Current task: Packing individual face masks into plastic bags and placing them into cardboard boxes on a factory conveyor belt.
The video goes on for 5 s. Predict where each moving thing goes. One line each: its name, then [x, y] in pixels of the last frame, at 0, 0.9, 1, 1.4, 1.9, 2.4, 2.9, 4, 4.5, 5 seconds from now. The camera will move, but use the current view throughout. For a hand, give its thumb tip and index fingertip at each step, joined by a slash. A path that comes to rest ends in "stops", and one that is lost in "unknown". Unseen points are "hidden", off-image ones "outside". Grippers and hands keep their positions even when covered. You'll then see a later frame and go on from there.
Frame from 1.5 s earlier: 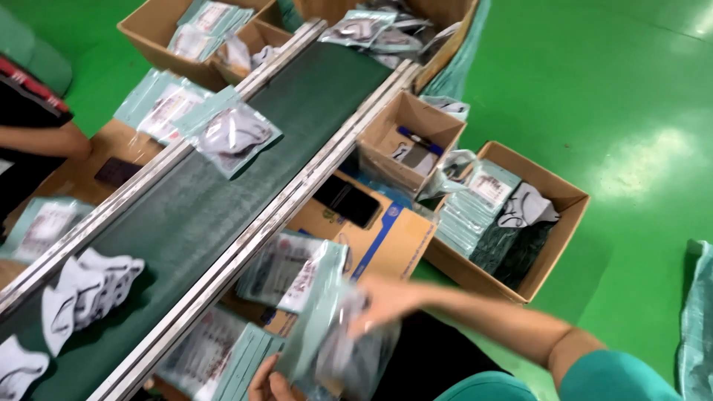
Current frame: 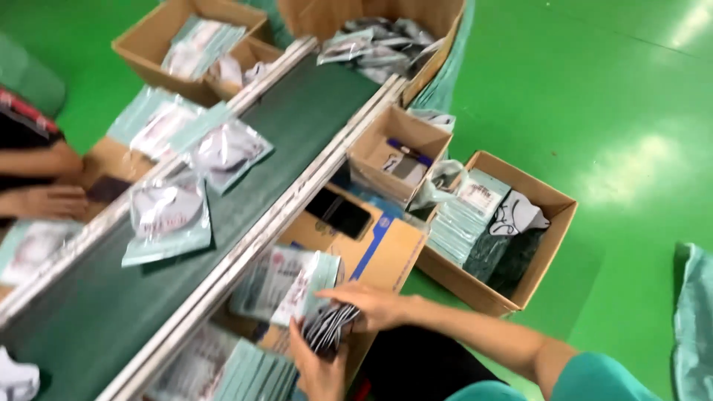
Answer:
bunch of grey face masks: [329, 326] [357, 274] [362, 270] [373, 260] [348, 311] [352, 310] [304, 327] [329, 374] [353, 378] [361, 375]
teal printed plastic bag: [290, 284] [290, 284] [290, 284] [302, 286] [303, 291] [301, 276] [269, 328] [310, 364] [341, 362] [346, 364]
left hand: [344, 338]/[293, 318] [330, 309]/[317, 294] [337, 303]/[329, 289] [331, 303]/[329, 291] [324, 321]/[316, 308] [353, 323]/[347, 322] [318, 353]/[309, 338] outside/[276, 390] unknown
right hand: [345, 339]/[314, 294] [376, 276]/[370, 260] [378, 270]/[377, 256] [383, 261]/[386, 252] [349, 292]/[346, 277] [352, 298]/[352, 286] [349, 310]/[345, 289] [346, 319]/[341, 304] [342, 330]/[336, 324] [357, 341]/[353, 336]

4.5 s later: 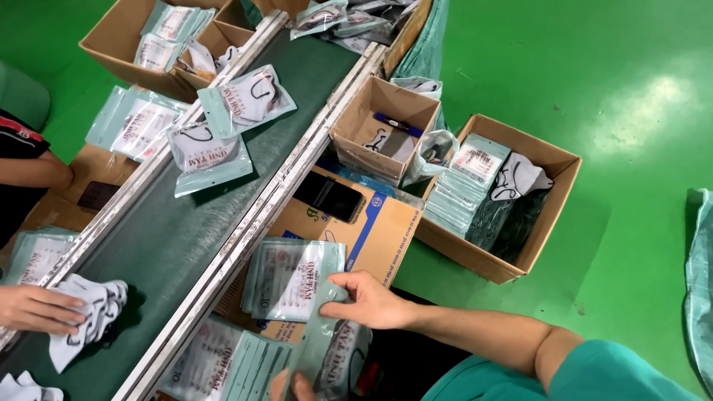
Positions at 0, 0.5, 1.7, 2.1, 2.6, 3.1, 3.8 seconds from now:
teal printed plastic bag: [329, 343] [315, 350] [292, 359] hidden hidden hidden hidden
fanned stack of empty teal bags: [228, 363] [228, 363] [228, 363] [228, 363] [227, 370] [253, 369] [220, 367]
right hand: [324, 313]/[318, 307] [343, 320]/[339, 316] [364, 316]/[338, 301] [341, 158]/[326, 160] [261, 327]/[249, 311] [216, 311]/[188, 308] [109, 342]/[14, 349]

